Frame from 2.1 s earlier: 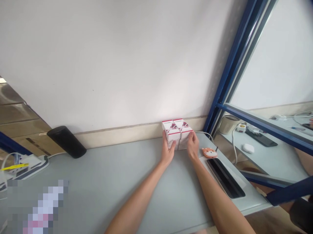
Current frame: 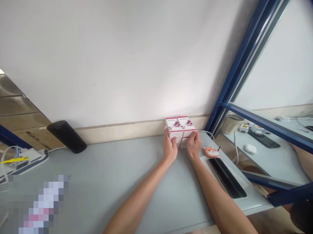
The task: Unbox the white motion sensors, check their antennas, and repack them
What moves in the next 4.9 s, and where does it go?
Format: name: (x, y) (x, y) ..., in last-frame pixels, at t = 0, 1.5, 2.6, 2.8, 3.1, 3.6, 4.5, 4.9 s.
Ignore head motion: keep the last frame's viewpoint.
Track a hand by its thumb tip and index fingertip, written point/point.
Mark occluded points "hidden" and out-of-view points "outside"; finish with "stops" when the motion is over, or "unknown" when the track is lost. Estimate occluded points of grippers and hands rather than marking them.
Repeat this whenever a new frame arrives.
white and red cardboard box: (174, 128) (173, 127) (145, 152) (146, 155) (149, 155) (151, 159) (141, 154) (144, 152)
left hand: (175, 136)/(168, 128) (139, 150)/(143, 150) (148, 159)/(140, 146) (150, 160)/(142, 146) (151, 163)/(143, 149) (146, 165)/(154, 164) (144, 159)/(149, 150) (144, 158)/(146, 148)
right hand: (195, 132)/(190, 129) (170, 139)/(171, 130) (151, 163)/(150, 146) (151, 161)/(151, 148) (153, 159)/(156, 149) (163, 146)/(161, 143) (153, 155)/(152, 154) (172, 137)/(174, 135)

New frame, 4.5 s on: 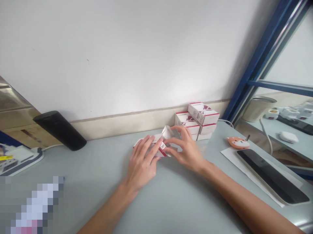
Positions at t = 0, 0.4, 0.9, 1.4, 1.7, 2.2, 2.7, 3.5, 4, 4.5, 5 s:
white and red cardboard box: (152, 146) (154, 144) (154, 144) (153, 143) (152, 144) (153, 144) (152, 144) (157, 144) (148, 146) (139, 150) (139, 150)
white motion sensor: hidden hidden hidden hidden hidden hidden hidden hidden (173, 133) (171, 139) (165, 152)
clear plastic bag: hidden hidden hidden hidden hidden hidden hidden hidden (174, 137) (171, 144) (166, 153)
left hand: (155, 152)/(162, 139) (154, 151)/(158, 137) (154, 151)/(159, 138) (154, 152)/(162, 140) (154, 152)/(163, 141) (154, 150)/(158, 138) (153, 150)/(158, 138) (158, 153)/(163, 142) (151, 152)/(157, 138) (161, 149)/(163, 141) (165, 154)/(168, 145)
right hand: (166, 147)/(165, 146) (188, 124)/(190, 121) (186, 127)/(185, 123) (169, 150)/(164, 154) (169, 150)/(167, 154) (187, 126)/(185, 126) (189, 128)/(182, 125) (177, 139)/(172, 140) (192, 125)/(191, 130) (188, 124)/(187, 128) (175, 134)/(176, 140)

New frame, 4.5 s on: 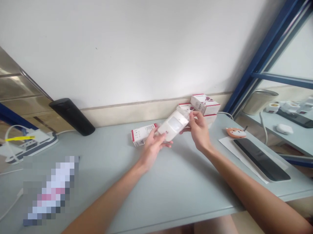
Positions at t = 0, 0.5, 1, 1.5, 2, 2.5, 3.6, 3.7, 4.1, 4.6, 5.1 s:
white motion sensor: (173, 125) (168, 137) (164, 140) (160, 139) (165, 142) (169, 148) (170, 154) (171, 155) (170, 156) (168, 158) (166, 155)
clear plastic bag: (175, 124) (169, 131) (195, 102) (170, 127) stops
left hand: (165, 133)/(165, 128) (167, 137)/(170, 132) (165, 138)/(168, 132) (155, 135)/(163, 128) (161, 133)/(169, 132) (166, 136)/(177, 147) (166, 139)/(178, 155) (166, 139)/(179, 154) (168, 143)/(177, 154) (166, 145)/(174, 153) (163, 143)/(174, 150)
right hand: (190, 112)/(188, 117) (177, 120)/(178, 127) (205, 110)/(206, 107) (183, 129)/(175, 126) (172, 124)/(169, 135) unknown

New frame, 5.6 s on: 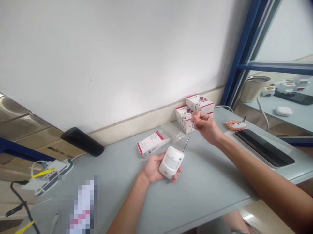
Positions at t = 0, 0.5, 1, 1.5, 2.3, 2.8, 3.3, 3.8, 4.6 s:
white motion sensor: (171, 162) (169, 160) (168, 159) (162, 150) (163, 151) (167, 153) (163, 151) (169, 142) (176, 144)
clear plastic bag: (173, 132) (173, 132) (173, 132) (173, 132) (178, 128) (178, 131) (171, 129) (172, 134) (177, 141)
left hand: (168, 151)/(180, 152) (165, 149)/(177, 157) (165, 149)/(176, 156) (158, 143)/(168, 142) (158, 143)/(167, 144) (161, 145)/(172, 148) (157, 142)/(169, 145) (166, 146)/(167, 140) (173, 153)/(170, 146)
right hand: (193, 116)/(201, 123) (181, 131)/(189, 135) (177, 144)/(186, 142) (177, 138)/(172, 132) (189, 122)/(186, 125) (186, 127)/(184, 128) (182, 123)/(171, 132) (169, 150)/(168, 146) (175, 150)/(172, 147)

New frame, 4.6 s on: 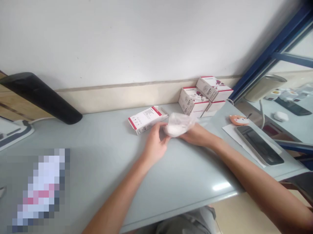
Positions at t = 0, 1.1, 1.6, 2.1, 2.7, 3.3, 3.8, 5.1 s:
white motion sensor: (176, 127) (171, 122) (171, 122) (163, 121) (159, 120) (162, 121) (169, 120) (168, 118)
clear plastic bag: (180, 124) (171, 120) (171, 120) (164, 120) (161, 119) (162, 121) (171, 120) (169, 118)
left hand: (171, 137)/(169, 128) (171, 130)/(169, 125) (173, 132)/(170, 124) (166, 121)/(163, 119) (166, 124)/(156, 115) (166, 123)/(163, 113) (167, 130)/(154, 110) (160, 120)/(162, 124)
right hand: (173, 134)/(170, 130) (174, 137)/(169, 125) (173, 136)/(168, 128) (176, 122)/(171, 117) (176, 123)/(177, 120) (180, 119)/(180, 121) (183, 121)/(182, 115) (183, 113)/(184, 121)

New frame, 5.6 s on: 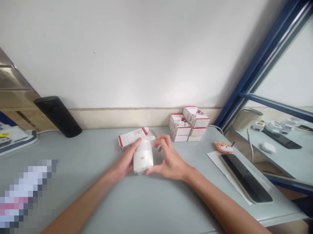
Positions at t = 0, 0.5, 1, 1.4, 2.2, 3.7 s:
white and red cardboard box: (132, 138) (132, 138) (136, 139) (141, 140) (148, 145) (148, 153)
white motion sensor: (143, 157) (148, 155) (161, 135) (167, 131) (167, 131) hidden
clear plastic bag: (144, 156) (148, 155) (161, 135) (167, 131) (167, 131) hidden
left hand: (142, 138)/(148, 143) (144, 142)/(149, 140) (133, 146)/(134, 131) (136, 147)/(140, 130) (146, 153)/(141, 136) (157, 166)/(146, 139)
right hand: (145, 176)/(153, 147) (150, 175)/(147, 141) (157, 149)/(164, 127) (159, 144)/(168, 127) (166, 136)/(168, 121) (157, 151)/(153, 135)

